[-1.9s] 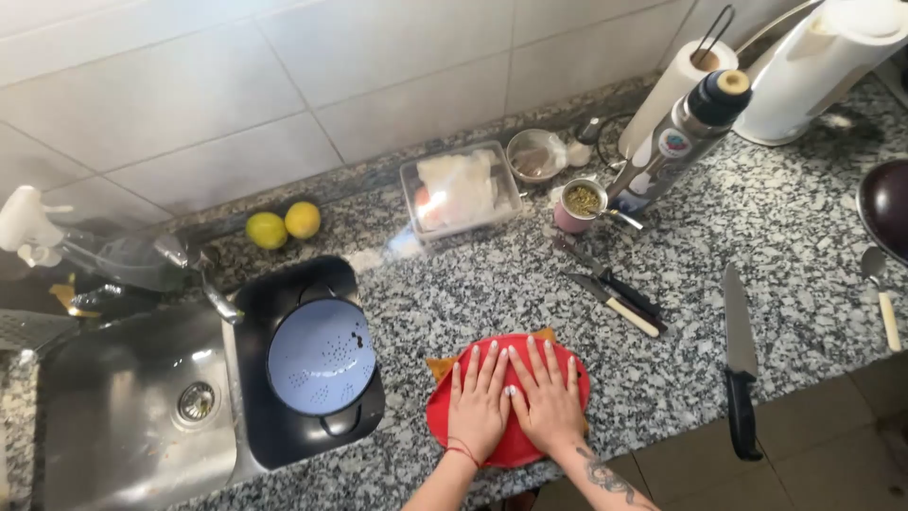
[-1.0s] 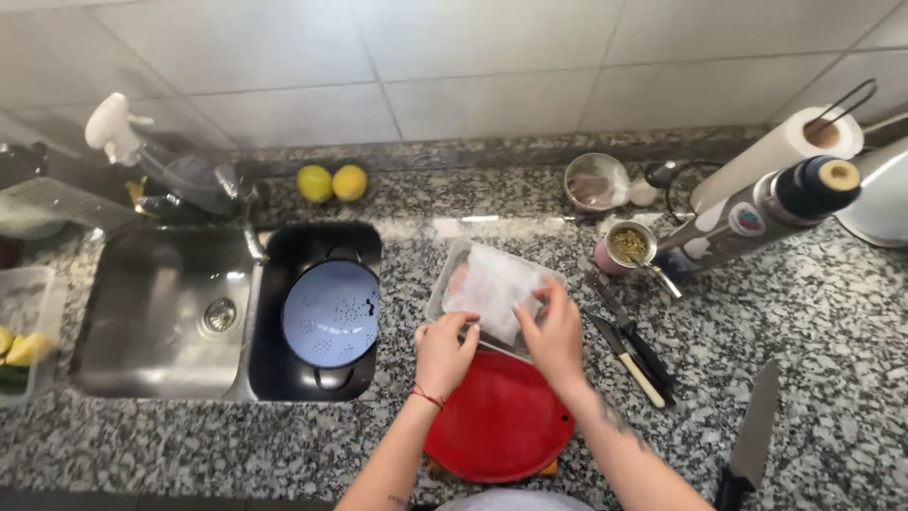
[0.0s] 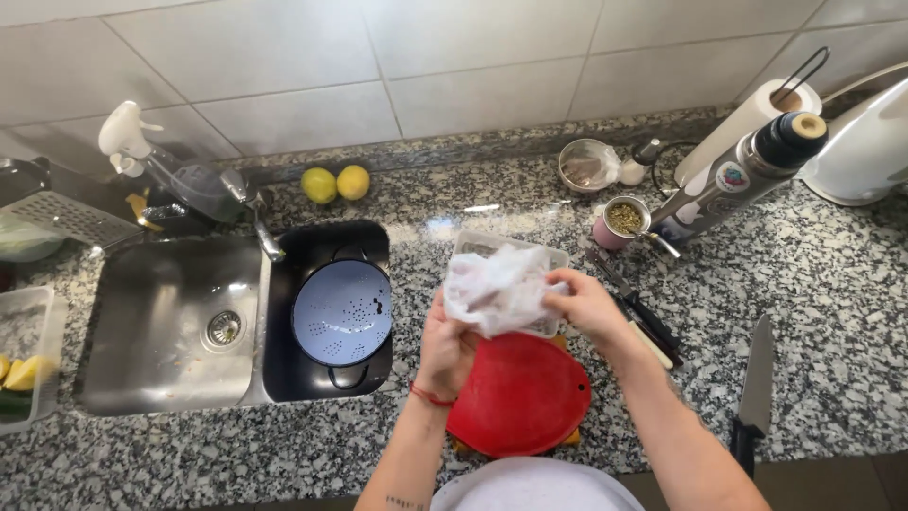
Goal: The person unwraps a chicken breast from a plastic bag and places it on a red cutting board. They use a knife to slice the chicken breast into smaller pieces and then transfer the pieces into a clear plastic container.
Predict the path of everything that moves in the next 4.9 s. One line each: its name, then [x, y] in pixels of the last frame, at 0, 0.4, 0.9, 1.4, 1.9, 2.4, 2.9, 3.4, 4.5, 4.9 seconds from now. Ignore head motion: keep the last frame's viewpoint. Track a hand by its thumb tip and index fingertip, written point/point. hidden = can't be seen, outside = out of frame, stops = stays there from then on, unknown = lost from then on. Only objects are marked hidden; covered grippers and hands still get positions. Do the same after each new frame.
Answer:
white plastic bag: [501, 291] [511, 290] [531, 289] [541, 269] [530, 265] [535, 267] [528, 272] [518, 269] [493, 268] [503, 254]
raw chicken breast: hidden hidden hidden hidden [517, 272] [519, 269] [520, 267] [503, 269] [564, 254] [540, 364]
left hand: [481, 310]/[468, 275] [496, 312]/[486, 294] [469, 277]/[481, 275] [500, 273]/[506, 248] [462, 214]/[469, 211] [509, 268]/[516, 266] [505, 279]/[505, 242] [479, 285]/[487, 259] [472, 271]/[471, 262] [481, 318]/[491, 297]
right hand: [535, 305]/[535, 284] [573, 275]/[579, 267] [591, 263]/[579, 253] [558, 246]/[616, 197] [556, 323]/[551, 316] [527, 283]/[517, 273] [519, 265]/[529, 244] [489, 280]/[508, 261] [578, 248]/[584, 252] [551, 360]/[557, 353]

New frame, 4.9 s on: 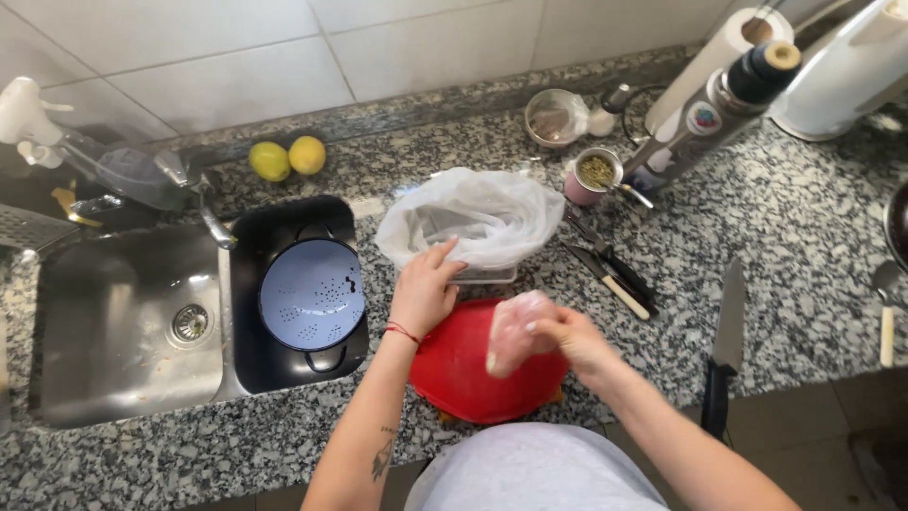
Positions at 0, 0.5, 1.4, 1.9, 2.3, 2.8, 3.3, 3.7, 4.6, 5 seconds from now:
clear plastic container: [475, 263] [475, 263] [475, 263] [475, 263] [475, 263] [475, 263] [475, 263] [475, 263] [261, 295] [195, 283]
white plastic bag: [471, 220] [473, 229] [471, 232] [478, 239] [478, 239] [480, 215] [443, 142] [436, 145] stops
raw chicken breast: [518, 329] [486, 363] [470, 363] stops
large black-handled knife: [725, 352] [725, 352] [737, 389] [567, 394] [574, 383] [567, 386] [564, 388] [548, 347] [491, 355] [491, 355]
left hand: [454, 288]/[462, 266] [500, 341]/[499, 337] [530, 274]/[549, 260] [444, 380]/[432, 362] [432, 386]/[432, 371] [418, 242]/[417, 239] [392, 183]/[393, 169] [337, 293]/[340, 293] [173, 193]/[142, 156] [158, 170]/[161, 154]
right hand: [528, 325]/[533, 317] [570, 344]/[592, 329] [718, 430]/[749, 415] [601, 452]/[602, 433] [603, 441]/[606, 423] [568, 438]/[579, 421] [557, 435]/[573, 427] [556, 400]/[569, 367] [307, 294]/[317, 303] [234, 293]/[243, 297]

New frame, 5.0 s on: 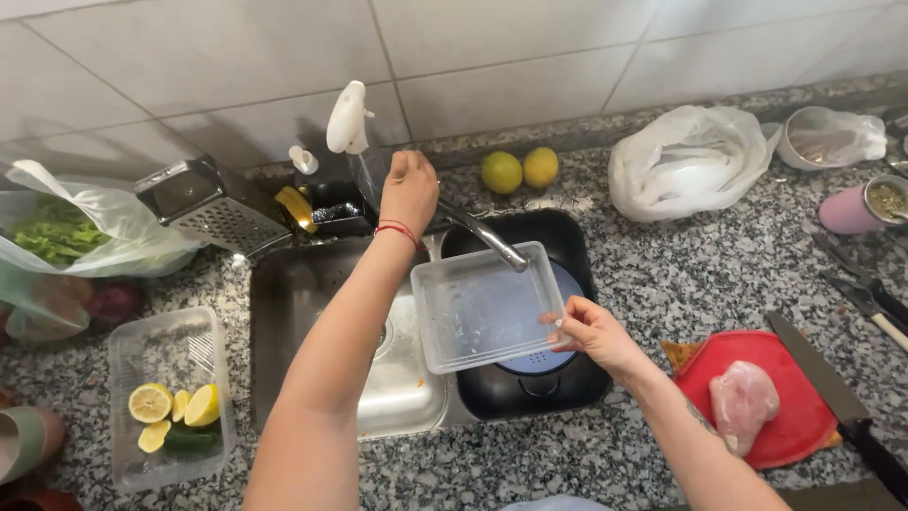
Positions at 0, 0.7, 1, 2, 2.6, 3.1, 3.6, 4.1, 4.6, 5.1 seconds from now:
clear plastic container: [488, 307] [550, 279] [503, 302] [333, 378] [392, 383] [727, 297] [735, 244] stops
raw chicken breast: [743, 405] [743, 405] [743, 405] [743, 405] [743, 405] [743, 405] [743, 405] [745, 394] [743, 392] [735, 386]
large black-handled knife: [840, 400] [840, 400] [840, 400] [840, 400] [840, 400] [840, 400] [840, 400] outside [828, 438] [790, 391]
left hand: [415, 179]/[417, 161] [411, 181]/[413, 160] [414, 189]/[412, 165] outside outside [512, 490]/[511, 490] [776, 491]/[768, 470] [823, 441]/[809, 394] [809, 428]/[799, 391] [792, 422]/[780, 383]
right hand: [554, 322]/[564, 327] [607, 314]/[617, 321] [565, 332]/[574, 339] [381, 439]/[367, 429] [455, 436]/[481, 426] [831, 362]/[835, 336] [907, 355]/[906, 343] outside [840, 493]/[856, 487] [797, 433]/[811, 423]

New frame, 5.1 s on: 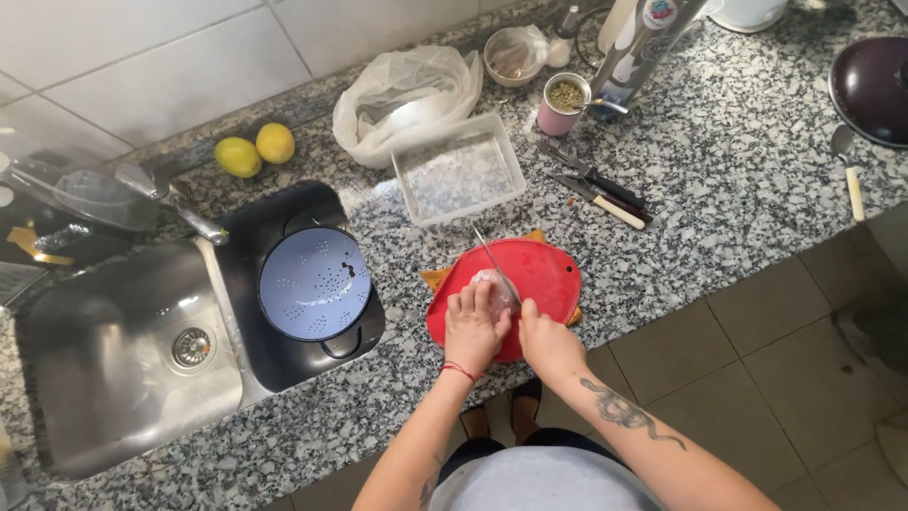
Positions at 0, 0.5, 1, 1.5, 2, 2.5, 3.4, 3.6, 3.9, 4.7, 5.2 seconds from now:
raw chicken breast: [488, 298] [487, 295] [490, 298] [483, 297] [489, 312] [488, 302] [485, 297] [486, 298] [487, 299] [501, 335] [485, 309]
large black-handled knife: [508, 288] [514, 296] [542, 310] [547, 320] [528, 323] [517, 308] [516, 313] [508, 296] [516, 303] [557, 309] [517, 325]
left hand: [507, 314]/[489, 284] [507, 313]/[488, 284] [505, 311]/[493, 286] [547, 282]/[541, 293] [497, 306]/[488, 288] [500, 312]/[482, 283] [498, 309]/[480, 280] [498, 309]/[480, 280] [500, 311]/[482, 282] [503, 286]/[534, 248] [489, 309]/[473, 288]
right hand: [521, 322]/[532, 311] [530, 343]/[538, 325] [554, 348]/[559, 323] [586, 355]/[568, 329] [547, 368]/[554, 353] [530, 347]/[538, 331] [532, 360]/[537, 343] [522, 339]/[528, 319] [525, 338]/[534, 325] [569, 345]/[573, 329] [532, 368]/[541, 347]

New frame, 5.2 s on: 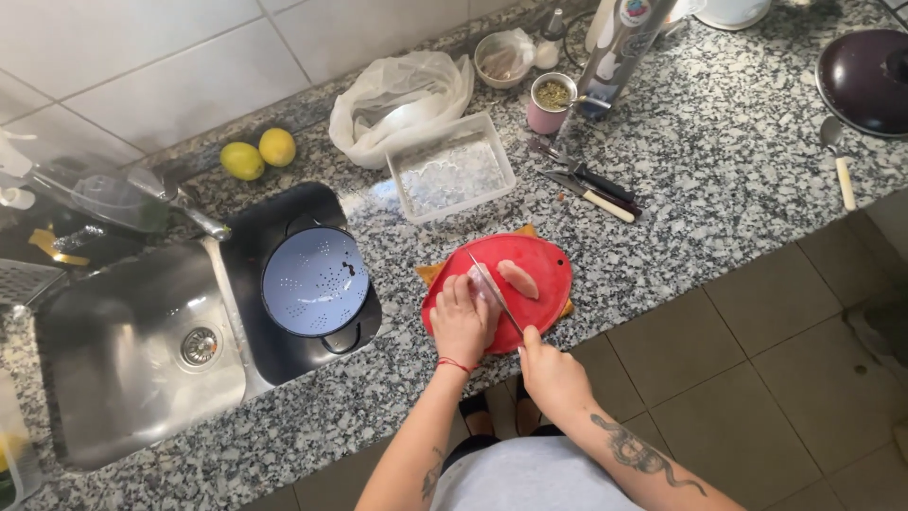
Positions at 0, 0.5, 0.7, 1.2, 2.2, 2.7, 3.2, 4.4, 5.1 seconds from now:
large black-handled knife: [508, 312] [509, 313] [502, 307] [504, 308] [488, 278] [525, 283] [529, 302] [485, 287] [503, 317]
right hand: [523, 355]/[532, 334] [524, 356]/[534, 342] [518, 351]/[529, 339] [515, 353]/[524, 344] [503, 316]/[510, 301] [532, 321]/[545, 306] [538, 341]/[551, 331] [494, 321]/[503, 316] [518, 359]/[524, 343]

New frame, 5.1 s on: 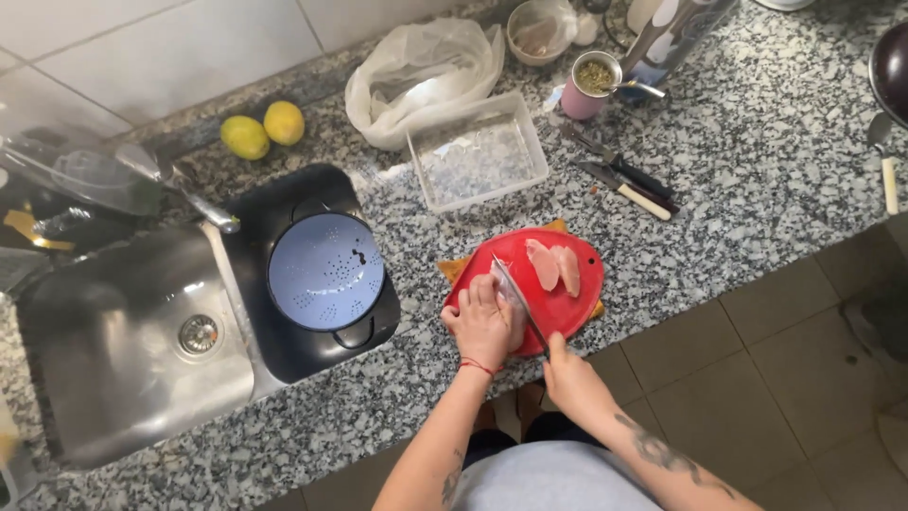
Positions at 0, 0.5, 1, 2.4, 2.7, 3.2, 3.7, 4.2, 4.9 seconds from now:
large black-handled knife: [531, 319] [512, 286] [522, 296] [599, 304] [584, 319] [586, 313] [557, 322] [550, 320] [614, 308]
left hand: [500, 301]/[495, 281] [499, 301]/[493, 283] [519, 312]/[495, 284] [529, 303]/[532, 280] [527, 303]/[519, 284] [528, 327]/[539, 317] [536, 314]/[536, 300] [533, 316]/[531, 313] [551, 283]/[546, 281]
right hand: [547, 365]/[553, 347] [530, 328]/[535, 308] [543, 344]/[545, 319] [609, 355]/[617, 347] [606, 363]/[611, 350] [605, 354]/[606, 338] [579, 370]/[583, 354] [568, 366]/[573, 348] [628, 362]/[638, 363]

